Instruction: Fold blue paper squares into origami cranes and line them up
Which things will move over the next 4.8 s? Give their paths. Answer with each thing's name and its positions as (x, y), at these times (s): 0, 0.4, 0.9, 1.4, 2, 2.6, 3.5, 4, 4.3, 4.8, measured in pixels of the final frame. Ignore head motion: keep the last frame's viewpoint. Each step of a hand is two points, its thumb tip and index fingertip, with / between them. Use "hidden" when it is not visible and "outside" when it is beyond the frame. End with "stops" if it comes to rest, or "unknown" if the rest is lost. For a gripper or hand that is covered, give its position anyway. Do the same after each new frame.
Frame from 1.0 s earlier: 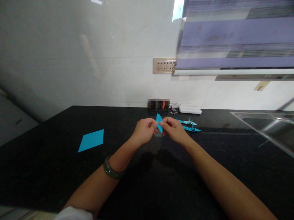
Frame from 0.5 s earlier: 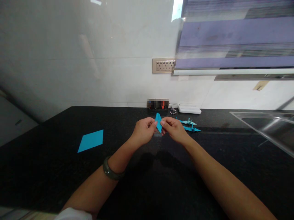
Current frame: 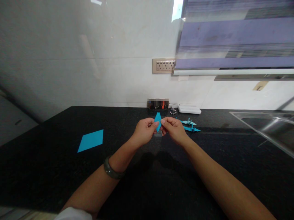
blue origami crane: (158, 122) (161, 118) (158, 115) (158, 119) (159, 120) stops
left hand: (160, 123)/(158, 129) (160, 122)/(157, 117) (159, 120)/(159, 117) (160, 122)/(153, 115) (160, 123)/(156, 119) (161, 125)/(158, 122) (160, 122)/(154, 117) (161, 124)/(159, 127) (160, 122)/(160, 126) (160, 122)/(160, 122)
right hand: (162, 121)/(161, 126) (162, 119)/(163, 123) (161, 121)/(161, 120) (160, 122)/(162, 119) (162, 123)/(162, 121) (163, 126)/(161, 123) stops

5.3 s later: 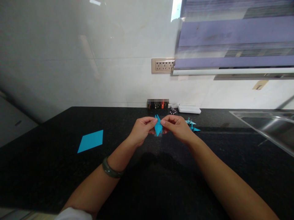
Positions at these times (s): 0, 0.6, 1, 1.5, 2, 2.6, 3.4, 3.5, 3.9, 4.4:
blue origami crane: (158, 126) (157, 128) (156, 130) (156, 130) (156, 130) (158, 131) (158, 134) (158, 134) (159, 133) (157, 129)
left hand: (158, 120)/(159, 122) (159, 121)/(159, 125) (160, 122)/(160, 127) (160, 122)/(160, 126) (159, 121)/(160, 126) (162, 125)/(162, 127) (163, 127)/(163, 131) (164, 128)/(163, 132) (165, 129)/(165, 129) (162, 123)/(162, 124)
right hand: (162, 122)/(162, 125) (162, 122)/(162, 123) (161, 124)/(161, 125) (161, 124)/(161, 125) (161, 125)/(160, 125) (162, 125)/(160, 121) (167, 129)/(162, 128) (167, 129)/(163, 128) (167, 127)/(164, 127) (164, 125)/(163, 128)

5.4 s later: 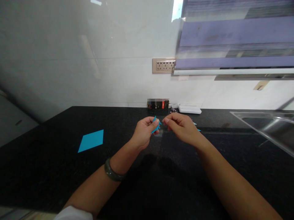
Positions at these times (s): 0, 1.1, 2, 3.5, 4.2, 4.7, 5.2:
blue origami crane: (157, 125) (161, 120) (166, 133) (162, 120) stops
left hand: (160, 120)/(159, 124) (161, 124)/(155, 119) (166, 130)/(166, 142) (162, 123)/(163, 129) (160, 124)/(161, 130) (160, 124)/(161, 130) (156, 121)/(160, 127)
right hand: (167, 120)/(165, 125) (170, 114)/(166, 118) (166, 136)/(167, 141) (166, 121)/(166, 129) (165, 122)/(170, 129) (166, 121)/(170, 129) (167, 120)/(172, 128)

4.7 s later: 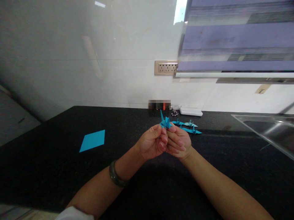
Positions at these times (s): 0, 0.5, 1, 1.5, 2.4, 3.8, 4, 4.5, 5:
blue origami crane: (165, 123) (166, 123) (169, 122) (166, 139) (168, 132) (167, 132) (167, 132) (166, 134) (166, 132)
left hand: (162, 127)/(164, 133) (159, 124)/(163, 131) (156, 123)/(160, 130) (157, 125)/(166, 142) (163, 131)/(165, 139) (162, 130)/(161, 137) (161, 129)/(160, 136) (160, 127)/(163, 137) (163, 130)/(163, 137)
right hand: (168, 124)/(173, 132) (169, 123)/(174, 131) (173, 121)/(177, 131) (172, 134)/(174, 144) (177, 129)/(175, 139) (172, 130)/(174, 137) (173, 130)/(174, 136) (170, 130)/(173, 138) (174, 128)/(176, 136)

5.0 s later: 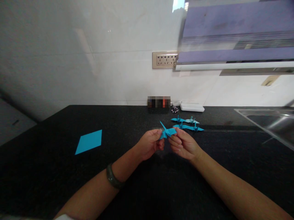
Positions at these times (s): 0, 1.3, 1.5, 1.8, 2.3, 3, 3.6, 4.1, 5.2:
blue origami crane: (166, 133) (171, 127) (165, 134) (164, 132) (166, 135) (165, 134) (163, 131) (170, 126) (161, 143)
left hand: (162, 130)/(163, 138) (152, 121)/(155, 131) (160, 127)/(162, 139) (160, 128)/(161, 138) (163, 131)/(161, 141) (155, 124)/(158, 137) (157, 126)/(157, 135) (152, 123)/(153, 131) (158, 133)/(152, 139)
right hand: (176, 128)/(177, 136) (176, 124)/(178, 133) (169, 129)/(171, 138) (173, 131)/(173, 138) (172, 127)/(170, 135) (169, 132)/(172, 138) (176, 127)/(176, 134) (174, 128)/(175, 135) (168, 134)/(168, 135)

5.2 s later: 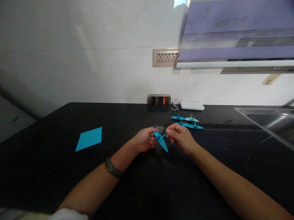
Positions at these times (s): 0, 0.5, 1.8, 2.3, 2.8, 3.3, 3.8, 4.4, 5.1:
blue origami crane: (160, 139) (163, 129) (162, 132) (169, 113) (163, 117) stops
blue paper square: (90, 139) (90, 139) (90, 139) (90, 139) (90, 139) (90, 139) (90, 139) (88, 139) (163, 152)
left hand: (158, 130)/(152, 135) (159, 127)/(160, 123) (154, 124)/(155, 127) (146, 118)/(147, 121) (145, 118)/(147, 121) (145, 117)/(147, 121) (148, 120)/(149, 124) (95, 133)/(93, 131) (168, 166)/(165, 148)
right hand: (167, 131)/(167, 132) (171, 125)/(171, 128) (169, 132)/(169, 135) (172, 109)/(173, 110) (164, 113)/(166, 113) (164, 114)/(166, 114) (161, 145)/(167, 149) (164, 151)/(170, 157) (169, 149)/(168, 145)

